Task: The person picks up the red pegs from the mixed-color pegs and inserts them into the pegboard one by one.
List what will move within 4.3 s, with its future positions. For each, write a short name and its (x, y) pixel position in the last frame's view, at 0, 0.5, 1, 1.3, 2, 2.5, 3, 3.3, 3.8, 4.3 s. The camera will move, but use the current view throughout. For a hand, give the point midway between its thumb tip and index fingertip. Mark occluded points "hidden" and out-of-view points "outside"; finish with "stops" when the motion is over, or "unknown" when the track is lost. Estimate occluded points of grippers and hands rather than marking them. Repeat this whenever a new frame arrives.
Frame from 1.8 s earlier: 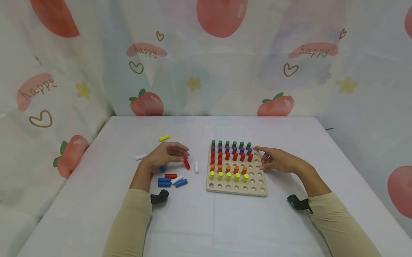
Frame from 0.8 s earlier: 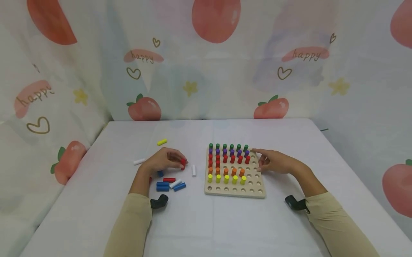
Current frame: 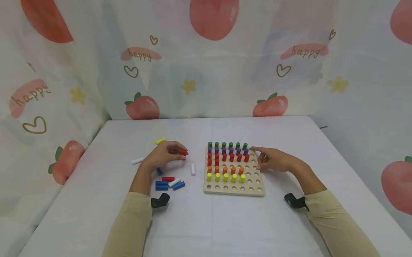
red peg: (184, 154) (194, 149) (202, 150) (205, 150) (216, 154) (220, 155) (221, 156) (223, 157) (224, 159) (226, 160)
left hand: (194, 154) (205, 149) (212, 150) (215, 150) (226, 154) (228, 155) (230, 156) (232, 158) (233, 159) (234, 161)

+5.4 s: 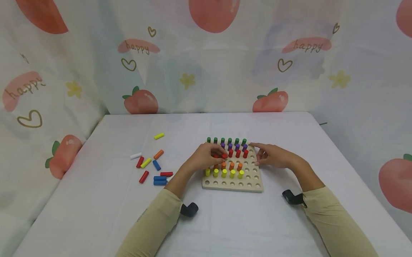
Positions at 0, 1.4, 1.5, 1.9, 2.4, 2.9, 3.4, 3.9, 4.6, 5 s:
left hand: (233, 158) (231, 157) (230, 157) (225, 154) (214, 154) (197, 156) (177, 157) (161, 158) (152, 161) (151, 163)

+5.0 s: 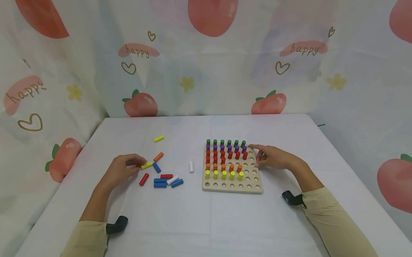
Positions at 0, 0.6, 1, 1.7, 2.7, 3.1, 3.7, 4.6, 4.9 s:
red peg: (138, 165) (140, 163) (140, 164) (140, 160) (143, 158) (154, 156) (167, 154) (184, 153) (189, 152)
left hand: (151, 165) (150, 163) (150, 164) (149, 161) (154, 159) (164, 158) (177, 154) (194, 152) (199, 151)

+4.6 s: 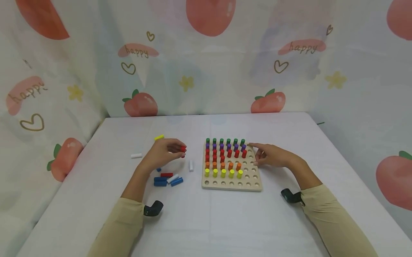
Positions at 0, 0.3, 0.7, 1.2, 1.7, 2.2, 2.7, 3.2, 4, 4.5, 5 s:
red peg: (183, 151) (188, 151) (194, 149) (200, 148) (209, 149) (218, 152) (225, 152) (229, 152) (230, 154) stops
left hand: (193, 151) (198, 150) (204, 149) (210, 148) (218, 149) (227, 152) (234, 153) (238, 153) (239, 155) stops

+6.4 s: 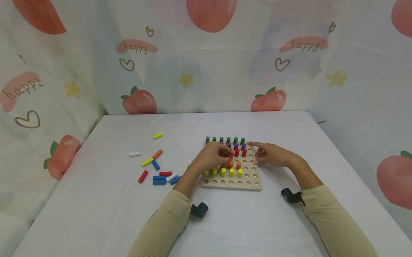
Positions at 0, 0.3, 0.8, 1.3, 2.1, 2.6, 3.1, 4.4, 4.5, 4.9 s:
left hand: (239, 157) (240, 157) (239, 158) (230, 155) (214, 156) (198, 159) (187, 165) (171, 169) (171, 169) (171, 166)

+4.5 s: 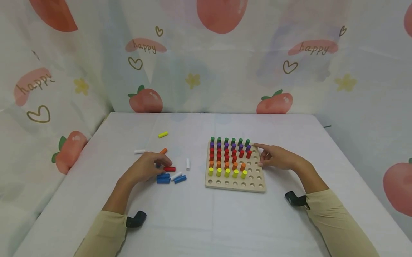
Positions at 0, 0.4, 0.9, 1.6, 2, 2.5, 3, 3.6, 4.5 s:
red peg: (169, 169) (169, 166) (166, 166) (167, 167) (169, 163) (176, 157) (183, 156) (193, 153) (206, 154)
left hand: (175, 168) (176, 165) (177, 165) (178, 169) (179, 165) (186, 160) (193, 158) (204, 155) (216, 155)

